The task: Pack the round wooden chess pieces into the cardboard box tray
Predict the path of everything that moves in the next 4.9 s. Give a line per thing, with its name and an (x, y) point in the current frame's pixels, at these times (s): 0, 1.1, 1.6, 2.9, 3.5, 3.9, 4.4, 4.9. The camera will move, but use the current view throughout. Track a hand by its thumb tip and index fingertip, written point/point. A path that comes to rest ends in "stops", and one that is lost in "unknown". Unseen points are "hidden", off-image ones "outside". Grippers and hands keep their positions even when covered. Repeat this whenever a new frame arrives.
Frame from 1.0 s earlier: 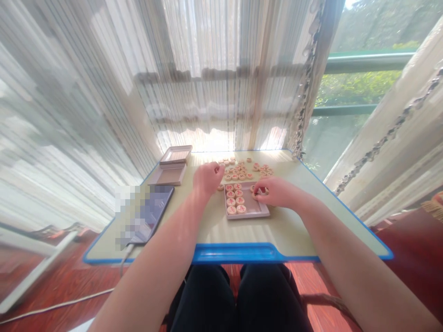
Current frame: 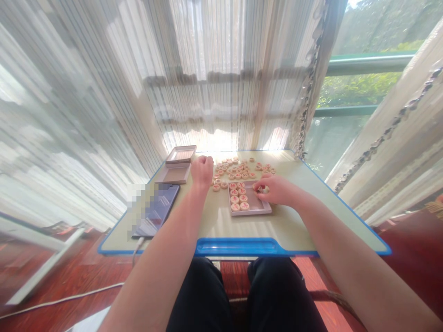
round wooden chess piece: hidden hidden hidden hidden hidden hidden (250, 178) (263, 176)
left hand: (210, 159)/(215, 165) (224, 173)/(227, 173) (225, 176)/(227, 171) (239, 170)/(236, 167) (245, 175)/(241, 173) (246, 176)/(243, 175) (248, 177)/(245, 179) (228, 161)/(229, 164)
right hand: (258, 195)/(255, 193) (258, 186)/(256, 188) (261, 182)/(256, 184) (254, 179)/(251, 177) (251, 181)/(248, 173) (250, 182)/(248, 177) (248, 182)/(248, 177) (258, 179)/(258, 176)

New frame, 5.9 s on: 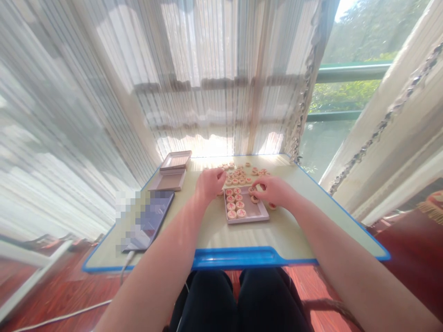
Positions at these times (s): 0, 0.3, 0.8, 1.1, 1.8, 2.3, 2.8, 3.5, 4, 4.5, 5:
round wooden chess piece: hidden hidden hidden hidden hidden hidden hidden (246, 183) (249, 184) (251, 184) (255, 199)
left hand: (225, 174)/(226, 182) (225, 175)/(225, 181) (225, 176)/(223, 183) (223, 175)/(222, 184) (225, 183)/(225, 185) (226, 185)/(224, 186) (234, 176)/(230, 171) (244, 187)/(244, 184) (246, 188)/(247, 186) (249, 186)/(247, 186) (249, 188)/(247, 190)
right hand: (253, 192)/(254, 190) (253, 192)/(255, 190) (253, 193)/(251, 190) (252, 193)/(251, 190) (255, 188)/(251, 182) (257, 186)/(253, 179) (269, 172)/(264, 166) (248, 189)/(245, 182) (248, 189)/(249, 183) (251, 190)/(251, 184) (257, 203)/(258, 199)

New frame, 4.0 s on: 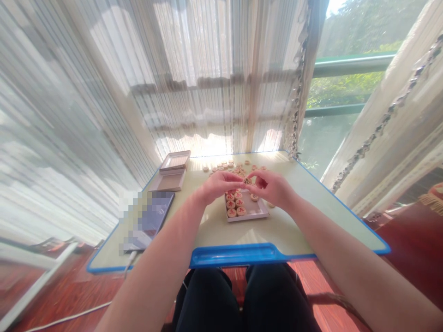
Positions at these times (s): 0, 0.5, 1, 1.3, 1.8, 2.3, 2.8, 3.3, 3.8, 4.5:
round wooden chess piece: (248, 182) (249, 181) (255, 196) stops
round wooden chess piece: hidden hidden hidden hidden hidden hidden hidden (263, 180) (263, 180) (259, 204)
left hand: (245, 185)/(246, 184) (247, 183)/(246, 183) (248, 185)/(246, 188) (248, 186)/(247, 188) (246, 183)/(244, 186) (242, 180)/(240, 186) (245, 182)/(242, 186) (244, 183)/(241, 186) (241, 183)/(239, 186) (238, 183)/(239, 178)
right hand: (247, 187)/(247, 181) (249, 187)/(250, 181) (257, 200)/(257, 196) (256, 200)/(258, 196) (254, 198)/(258, 194) (264, 180)/(264, 179) (260, 181)/(259, 178) (260, 183)/(259, 178) (261, 183)/(261, 181) (260, 204)/(263, 201)

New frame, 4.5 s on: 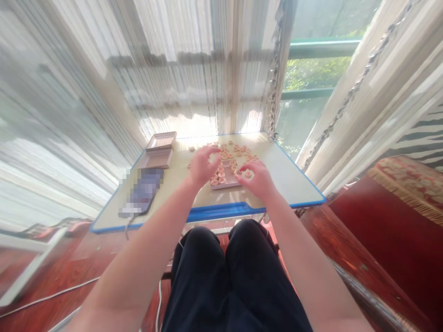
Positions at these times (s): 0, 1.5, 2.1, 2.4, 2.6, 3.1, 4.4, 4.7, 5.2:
left hand: (220, 157)/(221, 153) (213, 172)/(219, 174) (214, 172)/(219, 175) (214, 171)/(219, 175) (211, 171)/(217, 175) (203, 172)/(211, 173) stops
right hand: (238, 174)/(241, 171) (238, 186)/(232, 178) (239, 185)/(233, 177) (239, 184)/(233, 178) (239, 184)/(233, 177) (239, 184)/(233, 177) (236, 161)/(233, 163) (237, 159)/(235, 160) (247, 154)/(244, 152)

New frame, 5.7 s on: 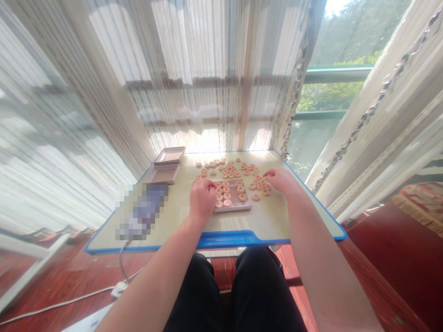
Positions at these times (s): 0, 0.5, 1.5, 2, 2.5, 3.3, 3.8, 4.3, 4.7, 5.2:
round wooden chess piece: hidden hidden hidden hidden hidden hidden hidden (254, 176) (249, 169) (237, 172)
left hand: (210, 188)/(217, 188) (220, 166)/(223, 162) (229, 175)/(233, 172) (211, 167)/(214, 166) unknown
right hand: (267, 179)/(263, 178) (269, 178)/(267, 178) (268, 178)/(265, 175) (256, 170)/(254, 168) (253, 175)/(248, 173) (243, 171)/(238, 170) (247, 174)/(244, 179) (254, 177)/(253, 176) (248, 171)/(249, 169) (235, 176)/(237, 172)

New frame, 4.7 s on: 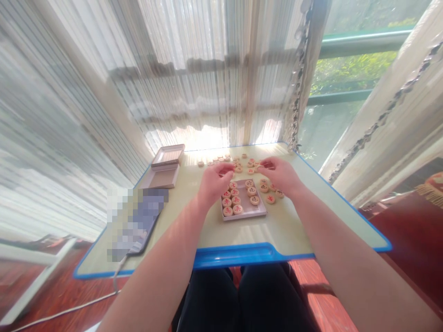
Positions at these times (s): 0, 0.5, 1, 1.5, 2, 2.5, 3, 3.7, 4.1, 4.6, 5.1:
round wooden chess piece: (259, 167) (247, 172) (246, 171) (251, 178) (257, 197) stops
left hand: (232, 174)/(236, 170) (245, 175)/(244, 172) (249, 175)/(247, 169) (255, 184)/(254, 176) (253, 210)/(258, 207) (263, 217)/(261, 208) (238, 194)/(244, 190) (211, 182)/(215, 175) (202, 179)/(205, 178) stops
right hand: (259, 170)/(259, 167) (245, 178)/(246, 172) (247, 172)/(247, 169) (256, 184)/(253, 177) (259, 202)/(259, 195) (257, 201)/(257, 197) (260, 200)/(259, 198) (277, 192)/(273, 186) (273, 197)/(267, 193) (271, 198)/(265, 192) (271, 200)/(264, 196)

